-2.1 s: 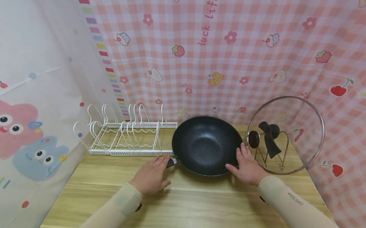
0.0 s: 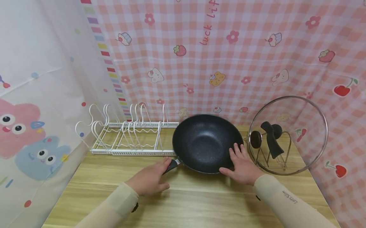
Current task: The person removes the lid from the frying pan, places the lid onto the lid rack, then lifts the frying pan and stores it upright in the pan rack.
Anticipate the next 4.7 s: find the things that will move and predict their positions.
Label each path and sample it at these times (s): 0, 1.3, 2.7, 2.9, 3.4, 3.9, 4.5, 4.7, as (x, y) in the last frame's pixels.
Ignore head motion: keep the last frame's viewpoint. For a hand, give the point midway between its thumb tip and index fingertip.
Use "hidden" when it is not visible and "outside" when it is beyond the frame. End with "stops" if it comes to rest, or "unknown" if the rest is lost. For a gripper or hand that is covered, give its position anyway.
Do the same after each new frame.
left hand: (170, 169) (173, 173) (177, 176) (178, 176) (179, 178) (181, 180) (184, 178) (184, 178)

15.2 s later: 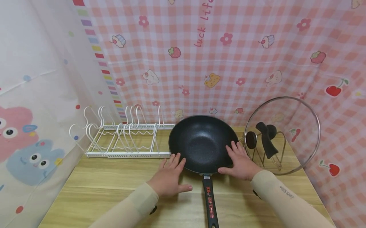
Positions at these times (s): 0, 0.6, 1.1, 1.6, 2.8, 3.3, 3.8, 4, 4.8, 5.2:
right hand: (220, 155) (221, 155) (226, 154) (222, 159) (205, 179) (204, 182) (201, 187) (200, 191) (199, 194) (199, 194)

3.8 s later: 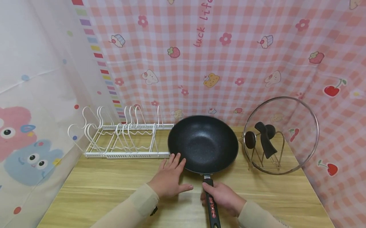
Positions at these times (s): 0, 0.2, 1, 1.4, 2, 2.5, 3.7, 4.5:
left hand: (189, 169) (192, 170) (202, 180) (207, 181) (210, 180) (213, 177) (212, 174) (211, 173)
right hand: (201, 186) (200, 190) (198, 194) (198, 194) (199, 194) (198, 195) (202, 198) (201, 197)

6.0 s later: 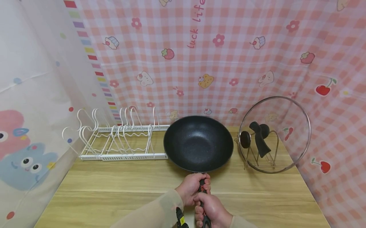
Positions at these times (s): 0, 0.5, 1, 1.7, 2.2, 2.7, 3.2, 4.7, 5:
black frying pan: (198, 144) (198, 141) (197, 136) (195, 134) (194, 133) (195, 130) (196, 129) (192, 123) (191, 123)
left hand: (206, 174) (205, 172) (204, 170) (203, 168) (203, 167) (203, 165) (203, 165) (200, 162) (200, 161)
right hand: (196, 199) (195, 198) (195, 198) (194, 198) (194, 196) (193, 196) (193, 196) (190, 193) (190, 193)

